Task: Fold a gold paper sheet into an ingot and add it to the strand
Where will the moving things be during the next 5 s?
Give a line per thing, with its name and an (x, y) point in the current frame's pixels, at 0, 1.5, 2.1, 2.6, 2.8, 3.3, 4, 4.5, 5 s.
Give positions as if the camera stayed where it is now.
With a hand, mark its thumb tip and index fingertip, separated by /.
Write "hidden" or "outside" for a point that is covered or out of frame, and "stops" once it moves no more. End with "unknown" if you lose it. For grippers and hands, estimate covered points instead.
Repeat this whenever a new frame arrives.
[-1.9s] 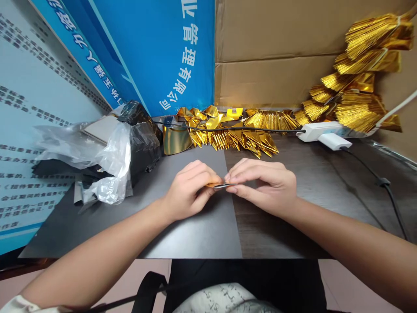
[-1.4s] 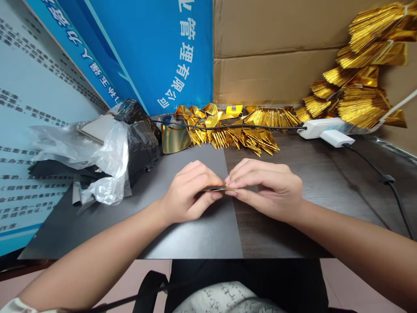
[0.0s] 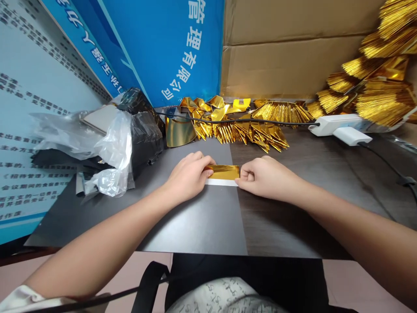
gold foil paper sheet: (223, 174) (217, 181) (218, 181) (218, 181) (217, 182) (217, 182) stops
left hand: (209, 170)/(213, 168) (210, 170)/(208, 170) (209, 171)/(210, 172) (210, 176)/(213, 176) (207, 178)/(214, 176) (206, 180)/(215, 179) (206, 181)/(211, 181) (205, 182)/(213, 182) (205, 182)/(211, 184)
right hand: (239, 181)/(247, 186) (227, 179)/(212, 181) (226, 181)/(216, 178) (224, 181)/(218, 180) (224, 182)/(217, 180) (221, 178)/(215, 175) (222, 181)/(213, 177) stops

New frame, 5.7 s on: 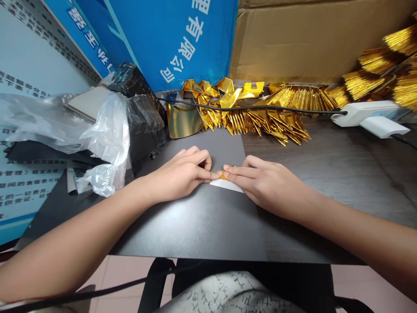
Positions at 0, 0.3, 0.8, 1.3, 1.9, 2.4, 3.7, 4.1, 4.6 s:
gold foil paper sheet: (224, 179) (224, 179) (227, 180) (228, 179) (227, 180) (226, 182) (236, 193) (228, 190) (222, 189)
left hand: (209, 176)/(221, 181) (202, 176)/(205, 187) (210, 178)/(216, 180) (210, 180)/(213, 182) (209, 182)/(216, 182) (208, 189)/(212, 183) (228, 219)/(225, 218) (220, 205)/(218, 204) (221, 203)/(215, 196)
right hand: (239, 180)/(224, 174) (239, 179)/(222, 176) (240, 177)/(223, 174) (240, 174)/(227, 167) (238, 180)/(222, 176) (239, 184)/(223, 177) (243, 198)/(254, 196) (245, 196)/(232, 204) (228, 201)/(229, 201)

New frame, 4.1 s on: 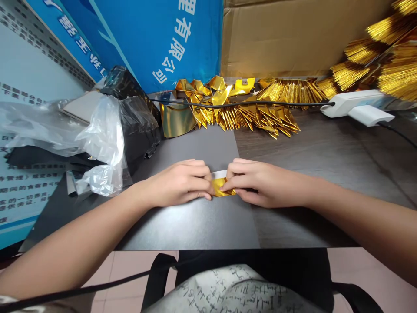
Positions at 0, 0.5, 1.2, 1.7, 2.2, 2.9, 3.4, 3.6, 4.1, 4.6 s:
gold foil paper sheet: (220, 184) (215, 183) (217, 175) (217, 176) stops
left hand: (213, 199)/(212, 197) (214, 196)/(209, 190) (214, 188)/(205, 188) (212, 188)/(201, 190) (210, 183)/(201, 188) (210, 185)/(200, 190) stops
right hand: (237, 189)/(225, 197) (221, 194)/(223, 195) (219, 188)/(225, 187) (221, 185)/(224, 190) stops

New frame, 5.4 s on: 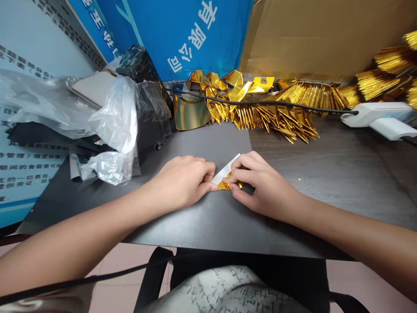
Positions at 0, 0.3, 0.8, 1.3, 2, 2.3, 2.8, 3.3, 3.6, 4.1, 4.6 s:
gold foil paper sheet: (225, 178) (228, 178) (233, 174) (233, 175) (234, 176) (234, 174) (232, 183) (219, 198) (218, 200) (233, 181) (235, 182)
left hand: (215, 186)/(204, 184) (221, 191)/(220, 186) (230, 202)/(221, 192) (229, 202)/(222, 192) (229, 202)/(222, 193) (227, 208)/(227, 194) (227, 229)/(225, 204) (241, 253)/(224, 254) (242, 256)/(223, 257) (239, 211)/(231, 205) (239, 206)/(230, 203)
right hand: (232, 183)/(232, 190) (232, 184)/(232, 190) (254, 191)/(231, 192) (259, 189)/(233, 193) (258, 187)/(234, 196) (256, 186)/(238, 195) (240, 197)/(238, 199) (241, 231)/(245, 235) (243, 235)/(253, 242) (241, 198)/(238, 202) (247, 208)/(241, 214)

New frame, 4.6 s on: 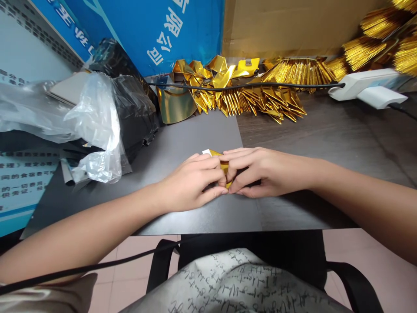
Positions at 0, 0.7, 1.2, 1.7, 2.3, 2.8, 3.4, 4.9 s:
gold foil paper sheet: (223, 168) (223, 168) (222, 170) (222, 174) (221, 168) (223, 177) (222, 180) (215, 186)
left hand: (228, 190)/(221, 189) (226, 188)/(221, 190) (223, 188)/(220, 183) (213, 176)/(216, 176) (208, 163)/(212, 166) (221, 189)/(217, 180) (222, 193)/(229, 172) (220, 199)/(218, 178)
right hand: (235, 191)/(230, 198) (240, 199)/(230, 201) (238, 199)/(227, 200) (238, 200)/(225, 200) (247, 189)/(237, 188) (243, 167)/(238, 166) (242, 170)/(238, 168) (224, 210)/(227, 209)

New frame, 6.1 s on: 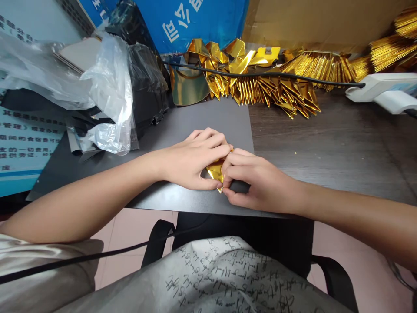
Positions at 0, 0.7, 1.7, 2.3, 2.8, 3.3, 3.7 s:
right hand: (226, 189)/(229, 193) (225, 188)/(231, 189) (226, 179)/(233, 180) (232, 189)/(227, 190) (233, 193)/(232, 195) (233, 193)/(234, 195) (238, 198)/(233, 197)

